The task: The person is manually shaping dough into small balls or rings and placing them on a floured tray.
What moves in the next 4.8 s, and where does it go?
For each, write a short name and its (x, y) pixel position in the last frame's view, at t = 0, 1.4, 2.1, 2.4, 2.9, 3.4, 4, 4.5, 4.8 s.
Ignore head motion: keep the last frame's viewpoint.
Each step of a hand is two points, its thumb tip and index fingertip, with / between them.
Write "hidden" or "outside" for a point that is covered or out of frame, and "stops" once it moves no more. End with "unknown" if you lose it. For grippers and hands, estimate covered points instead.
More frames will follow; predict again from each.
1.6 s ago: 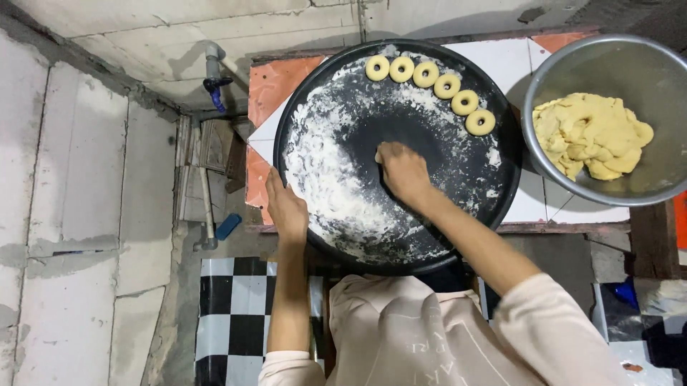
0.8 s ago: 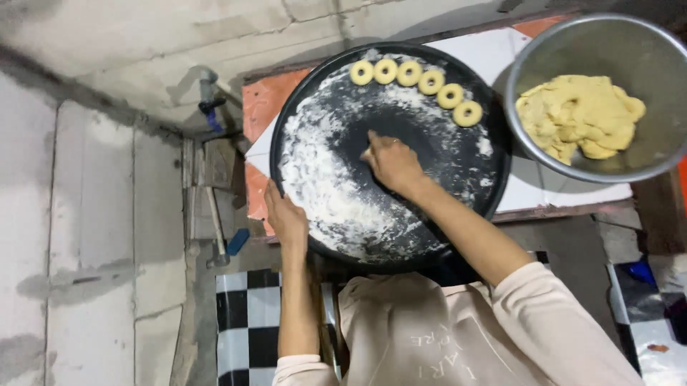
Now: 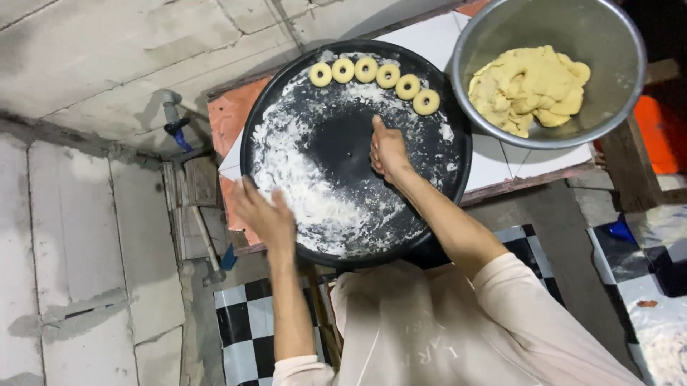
left hand: (276, 190)/(243, 176) (250, 164)/(235, 161) (249, 160)/(232, 155) (249, 157)/(232, 152) (249, 160)/(233, 156) (254, 161)/(231, 157) (283, 161)/(238, 155) (294, 162)/(256, 159) (276, 162)/(238, 156)
right hand: (376, 115)/(374, 147) (297, 179)/(294, 145) (291, 141)/(288, 111) (327, 166)/(319, 133) (327, 125)/(333, 89) (296, 133)/(293, 99) (283, 149)/(283, 123) (306, 174)/(300, 145) (322, 125)/(326, 91)

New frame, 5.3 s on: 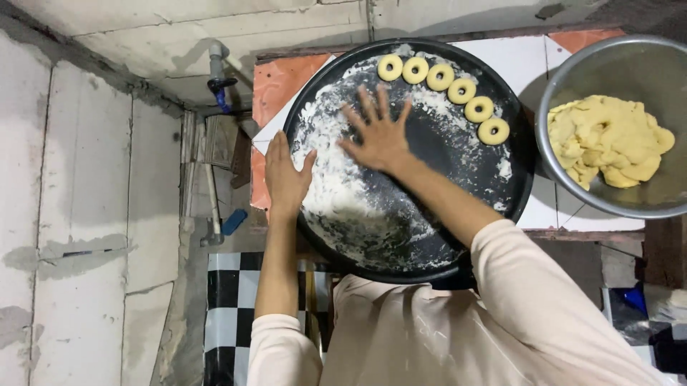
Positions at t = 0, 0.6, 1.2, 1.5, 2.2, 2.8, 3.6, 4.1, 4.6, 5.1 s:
left hand: (315, 152)/(281, 134) (316, 150)/(281, 131) (317, 150)/(282, 130) (313, 151)/(283, 133) (313, 155)/(303, 158) (312, 160)/(311, 161) (308, 166)/(310, 164) (305, 165)/(310, 164) (312, 154)/(313, 156) (313, 152)/(315, 154)
right hand: (335, 141)/(342, 107) (335, 143)/(343, 107) (328, 172)/(330, 135) (391, 127)/(397, 92) (381, 134)/(390, 103) (374, 126)/(384, 93) (399, 143)/(405, 115) (356, 144)/(364, 109) (347, 164)/(354, 132) (359, 191)/(356, 162)

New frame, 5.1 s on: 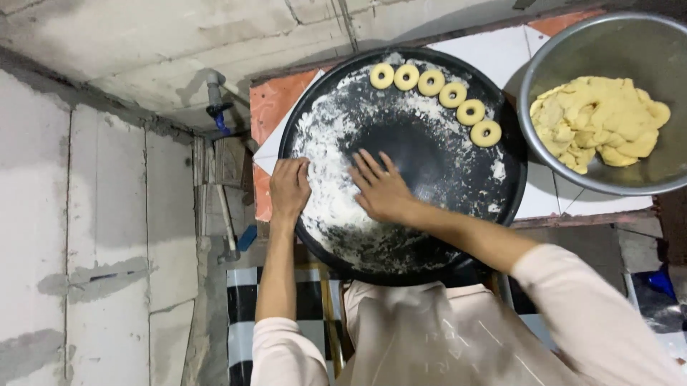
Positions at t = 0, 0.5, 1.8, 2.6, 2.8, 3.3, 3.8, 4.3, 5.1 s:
left hand: (306, 163)/(308, 165) (318, 168)/(323, 165) (416, 174)/(384, 127) (418, 171)/(403, 137) (462, 174)/(444, 123) (419, 179)/(392, 133) (395, 145)/(363, 111) (446, 129)/(426, 78) (398, 114)/(369, 74)
right hand: (354, 196)/(349, 169) (499, 174)/(493, 162) (512, 178)/(517, 178) (510, 180)/(516, 160) (510, 178)/(511, 170) (505, 173)/(511, 176) (505, 172)/(511, 175) (511, 178)/(514, 180) (511, 172)/(513, 172)

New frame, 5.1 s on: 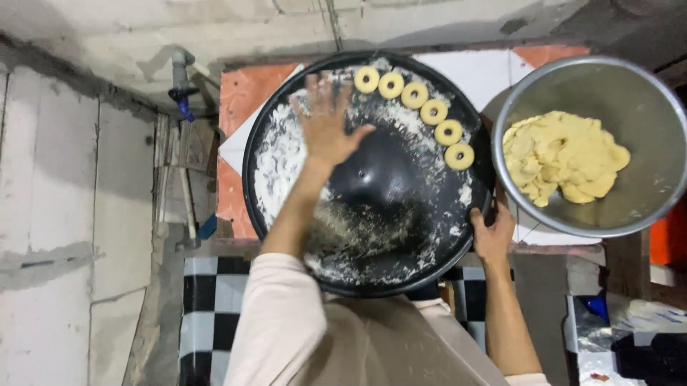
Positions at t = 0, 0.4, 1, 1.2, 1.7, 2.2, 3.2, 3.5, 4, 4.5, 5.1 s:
left hand: (374, 125)/(348, 79) (426, 209)/(427, 152) (379, 199)/(385, 169) (419, 168)/(412, 129) (419, 200)/(406, 156) (369, 187)/(358, 147) (416, 149)/(393, 107) (389, 190)/(369, 148) (372, 164)/(342, 120) (417, 152)/(395, 104) (435, 172)/(418, 124)
right hand: (476, 200)/(478, 198) (470, 201)/(475, 198) (461, 200)/(465, 197) (467, 204)/(471, 201) (464, 201)/(467, 199) (464, 201)/(467, 201) (471, 208)/(477, 196) (468, 203)/(474, 205) (469, 206)/(473, 207) stops

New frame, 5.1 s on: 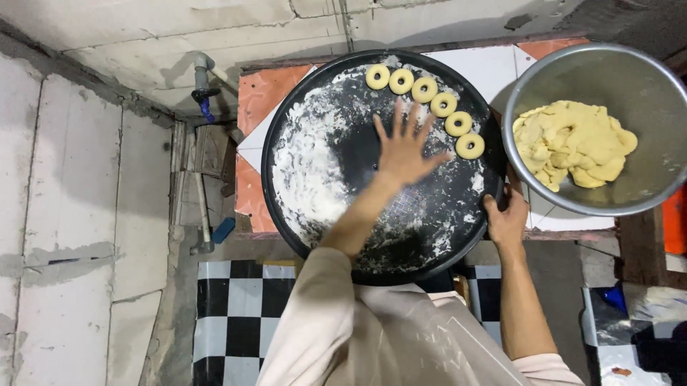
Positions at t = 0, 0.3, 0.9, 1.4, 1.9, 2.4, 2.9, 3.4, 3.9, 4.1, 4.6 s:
small yellow dough ball: hidden hidden (386, 185) hidden hidden hidden hidden (380, 218) (387, 211) (390, 208) hidden
left hand: (455, 157)/(436, 113) (393, 165)/(366, 136) (376, 181)/(388, 167) (362, 160)/(376, 127) (376, 185)/(412, 162) (353, 175)/(362, 137) (314, 186)/(364, 134) (309, 185)/(360, 139) (331, 195)/(372, 161) (319, 177)/(368, 136) (376, 199)/(378, 159)
right hand: (487, 192)/(491, 195) (484, 193)/(489, 196) (463, 199)/(461, 180) (370, 213)/(375, 162) (374, 187)/(393, 135) (382, 207)/(391, 156) (344, 242)/(338, 171) (347, 228)/(354, 157) (332, 255)/(319, 204) (359, 207)/(378, 145) (349, 244)/(353, 180)

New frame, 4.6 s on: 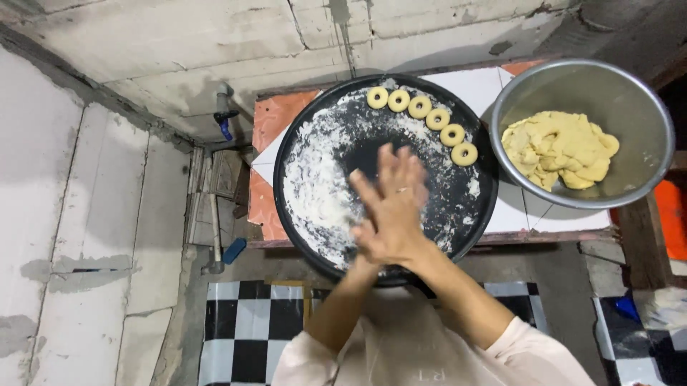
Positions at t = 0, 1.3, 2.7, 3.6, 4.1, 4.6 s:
left hand: (375, 193)/(376, 159) (311, 200)/(329, 148) (312, 252)/(312, 190) (378, 214)/(372, 158) (303, 176)/(338, 132) (323, 210)/(324, 160)
right hand: (351, 228)/(353, 171) (349, 214)/(349, 159) (324, 205)/(334, 147) (368, 181)/(385, 130) (320, 228)/(308, 183) (356, 177)/(355, 136)

